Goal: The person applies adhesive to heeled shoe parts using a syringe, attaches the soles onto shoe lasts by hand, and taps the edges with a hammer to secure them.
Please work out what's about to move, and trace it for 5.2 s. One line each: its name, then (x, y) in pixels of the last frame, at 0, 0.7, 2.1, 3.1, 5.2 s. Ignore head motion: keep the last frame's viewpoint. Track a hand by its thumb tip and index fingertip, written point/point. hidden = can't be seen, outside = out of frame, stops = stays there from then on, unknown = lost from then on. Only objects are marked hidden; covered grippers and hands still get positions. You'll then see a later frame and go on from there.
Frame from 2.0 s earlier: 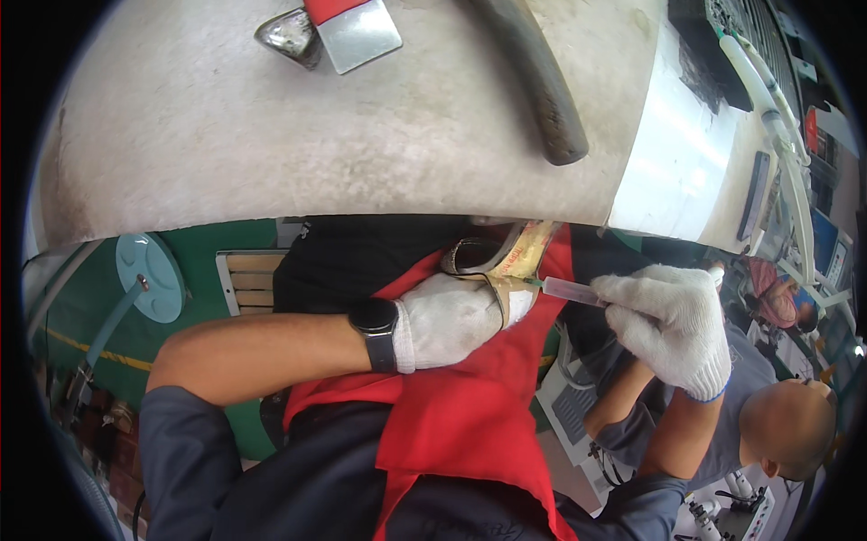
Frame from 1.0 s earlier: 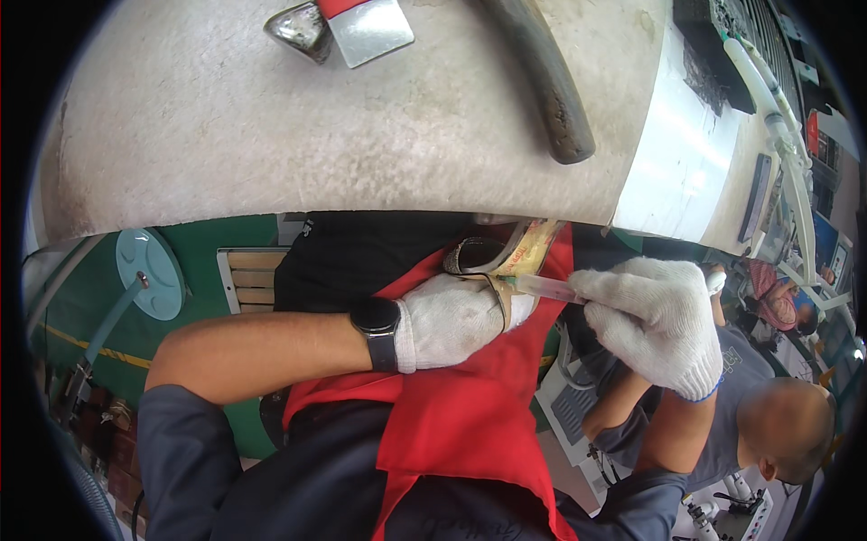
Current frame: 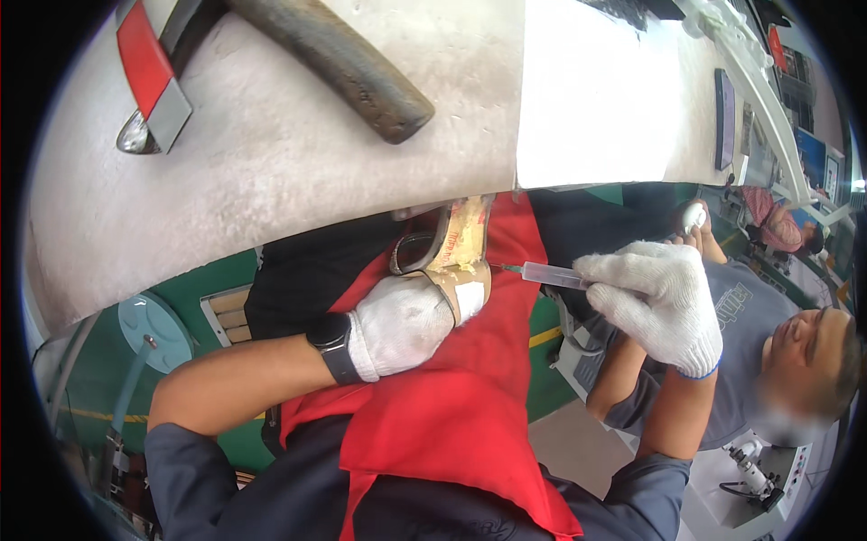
metallic heeled sandal with loose tan sole: (454, 254) (455, 253) (395, 287) hidden hidden
clear glue syringe with green tip: (554, 276) (546, 270) (453, 294) (70, 123) (385, 315)
left hand: (458, 302)/(488, 278) (456, 303)/(485, 283) (371, 362)/(391, 356) unknown
right hand: (596, 288)/(586, 262) (589, 280)/(579, 255) (418, 330)/(447, 301) (57, 250)/(70, 153) (334, 326)/(334, 304)

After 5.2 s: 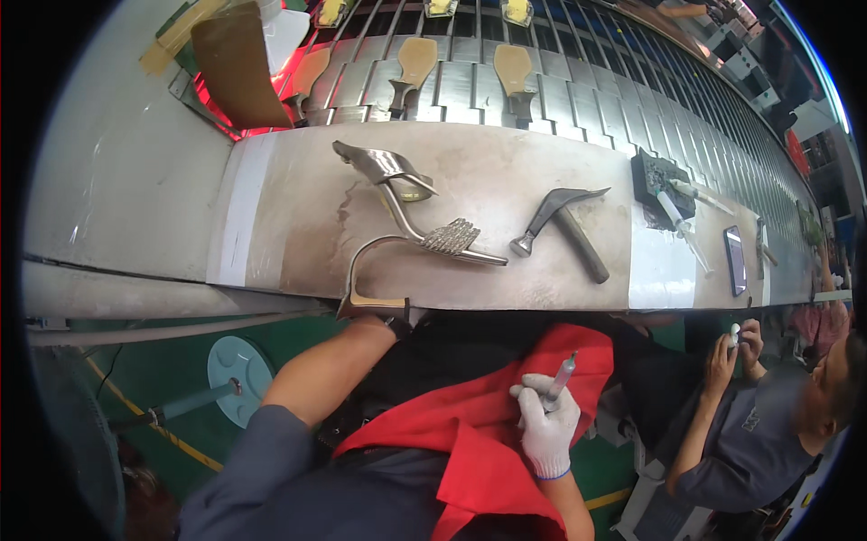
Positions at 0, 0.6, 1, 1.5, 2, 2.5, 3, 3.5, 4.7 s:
metallic heeled sandal with loose tan sole: (410, 223) (410, 223) (410, 223) (405, 232) (429, 187) (656, 81) (644, 102) stops
clear glue syringe with green tip: (559, 383) (541, 384) (142, 374) (499, 222) (482, 255) (706, 83) (716, 136) (710, 199) (720, 225)
tan sole with metallic heel: (515, 78) (515, 78) (515, 78) (515, 78) (515, 78) (515, 78) (515, 78) (515, 78) (591, 157)
left hand: (435, 272)/(432, 253) (425, 260)/(419, 245) (419, 346)/(428, 298) (401, 254)/(401, 246) (392, 232)/(405, 191) (476, 206)/(482, 180) (469, 210)/(479, 188) (466, 203)/(474, 181) (576, 59)/(566, 48)
right hand: (526, 387)/(527, 376) (505, 396)/(507, 383) (311, 463)/(313, 365) (482, 279)/(502, 244) (503, 269)/(518, 231) (675, 98)/(682, 114) (728, 161)/(733, 161) (732, 229)/(734, 231) (619, 164)/(607, 138)

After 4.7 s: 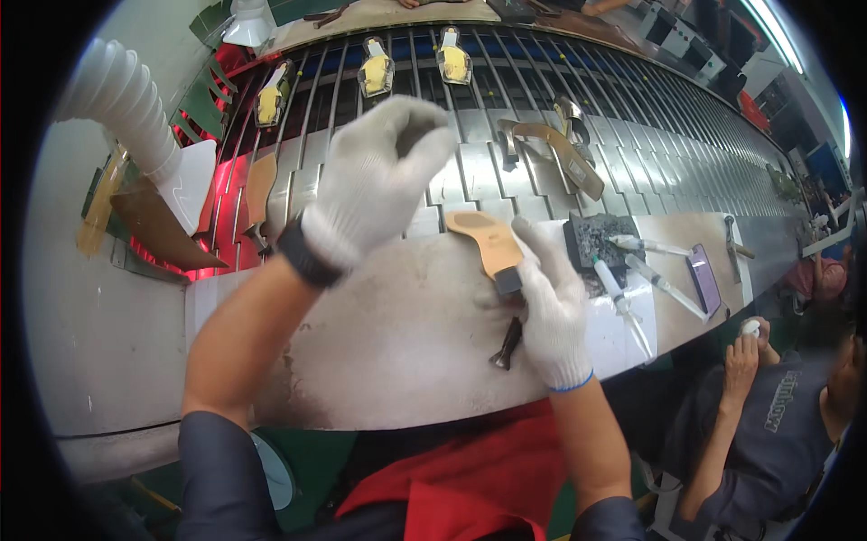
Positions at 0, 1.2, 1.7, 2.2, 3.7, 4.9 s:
tan sole with metallic heel: (493, 248) (425, 273) (440, 268) (450, 276) (359, 470) (337, 489)
green shoe last with metallic sandal upper: (454, 60) (320, 227) (278, 351) (224, 381) (254, 451) (265, 461)
left hand: (443, 154)/(436, 136) (320, 295)/(257, 229) (285, 401)/(243, 372) (219, 391)/(188, 360) (303, 524)/(293, 390) (210, 459)/(291, 433)
right hand: (517, 256)/(505, 222) (411, 339)/(422, 319) (420, 294)/(427, 332) (431, 312)/(445, 342) (351, 492)/(335, 468) (332, 500)/(327, 494)

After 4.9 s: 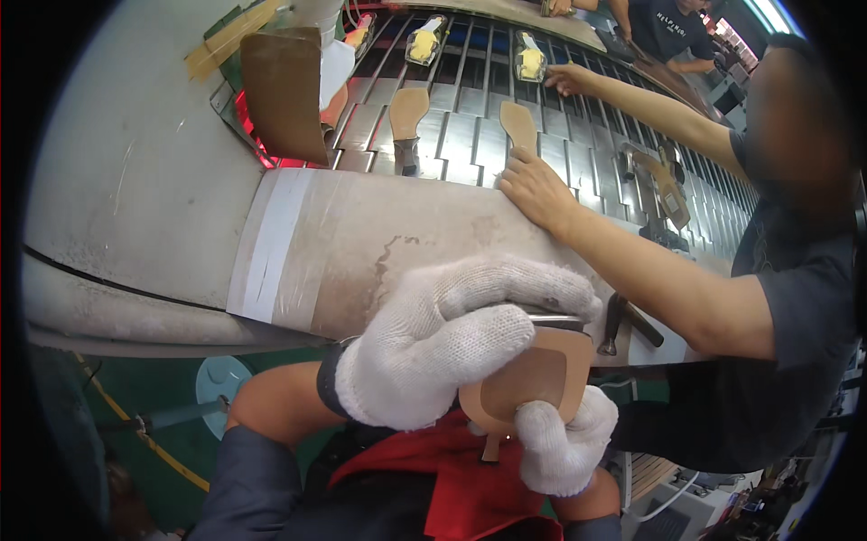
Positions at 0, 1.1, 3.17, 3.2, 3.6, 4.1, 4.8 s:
tan sole with metallic heel: (526, 385) (557, 308) (356, 321) (354, 321) (356, 322) (532, 352) (425, 363)
green shoe last with metallic sandal upper: (549, 322) (489, 309) (397, 293) (397, 292) (402, 292) (505, 317) (408, 331)
left hand: (519, 306)/(572, 300) (518, 178)/(557, 179) (325, 233)/(325, 218) (323, 232)/(323, 217) (316, 233)/(316, 217) (401, 162)/(481, 191) (390, 249)/(463, 272)
right hand: (520, 397)/(491, 399) (584, 294)/(544, 279) (396, 353)/(415, 338) (396, 349)/(414, 336) (402, 343)/(418, 344) (593, 320)/(604, 235) (438, 360)/(425, 322)

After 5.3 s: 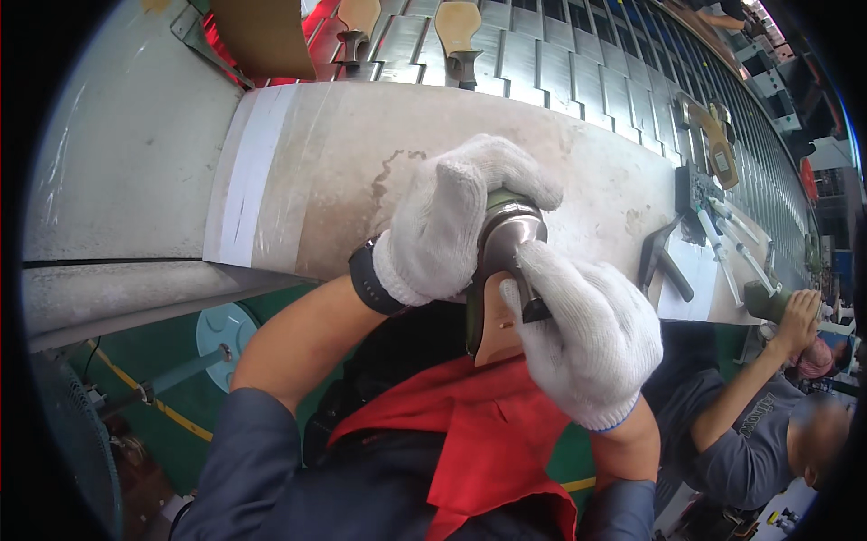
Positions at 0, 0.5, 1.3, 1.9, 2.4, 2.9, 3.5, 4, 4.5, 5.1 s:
tan sole with metallic heel: (501, 304) (504, 284) (547, 259) (555, 262) (558, 263) (544, 278) (542, 287) (550, 291) (550, 305) (544, 306)
green shoe last with metallic sandal upper: (481, 277) (480, 281) (508, 255) (513, 263) (523, 252) (546, 224) (550, 226) (562, 218) (564, 212) (568, 213)
left hand: (439, 174)/(540, 199) (489, 117)/(545, 170) (562, 128)/(583, 122) (575, 128)/(584, 126) (573, 161)/(568, 135) (502, 303)/(497, 258) (529, 281)/(529, 247) (529, 267)/(529, 258) (544, 254)/(539, 222) (561, 242)/(558, 173)
right hand: (516, 291)/(527, 247) (517, 248)/(526, 206) (532, 183)/(555, 173) (524, 206)/(545, 175) (530, 189)/(535, 168) (576, 261)/(598, 204) (556, 269)/(569, 255) (577, 258)/(593, 239) (577, 256)/(589, 235) (588, 240)/(588, 169)

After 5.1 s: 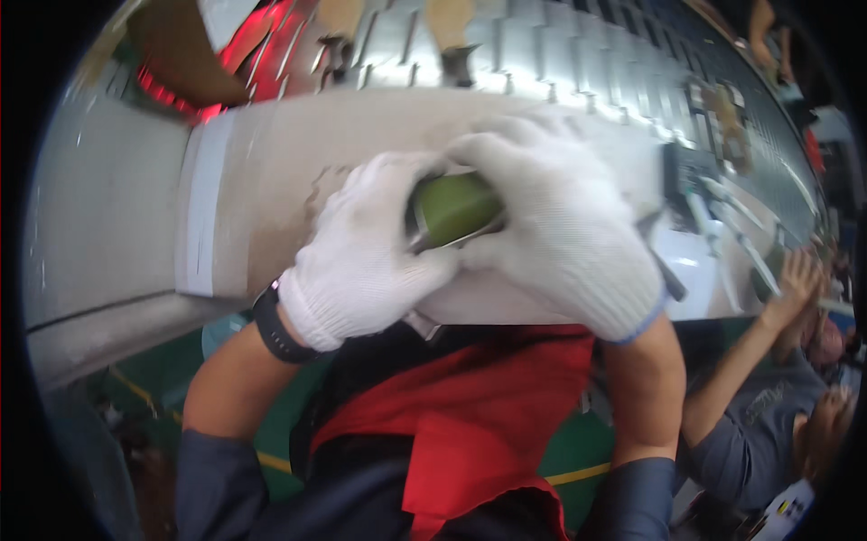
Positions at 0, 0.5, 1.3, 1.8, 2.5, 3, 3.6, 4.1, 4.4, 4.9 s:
cobbler's hammer with wooden handle: (660, 264) (636, 259) (639, 324) (617, 273) (597, 281) (586, 273) (600, 276) (663, 316) (645, 312) (649, 262)
tan sole with metallic heel: (427, 325) (499, 228) (505, 283) (506, 283) (508, 272) (516, 285) (489, 275) (492, 300) (495, 298) (477, 285)
green shoe last with metallic sandal upper: (454, 207) (479, 201) (489, 253) (489, 267) (498, 232) (473, 271) (472, 229) (503, 255) (503, 260) (494, 243)
left hand: (446, 244)/(433, 160) (488, 257)/(494, 164) (485, 300)/(505, 196) (480, 312)/(532, 196) (500, 249)/(532, 173) (589, 177)/(605, 146) (483, 247)/(512, 174) (512, 269)/(548, 192) (510, 272)/(555, 200) (492, 259)/(545, 194)
right hand: (491, 237)/(474, 147) (632, 251)/(644, 223) (619, 309)/(613, 263) (638, 260)/(590, 229) (555, 236)/(532, 236) (549, 234)/(521, 222) (557, 243)/(528, 266) (596, 314)/(633, 243) (575, 299)/(597, 239) (568, 271)/(564, 258)

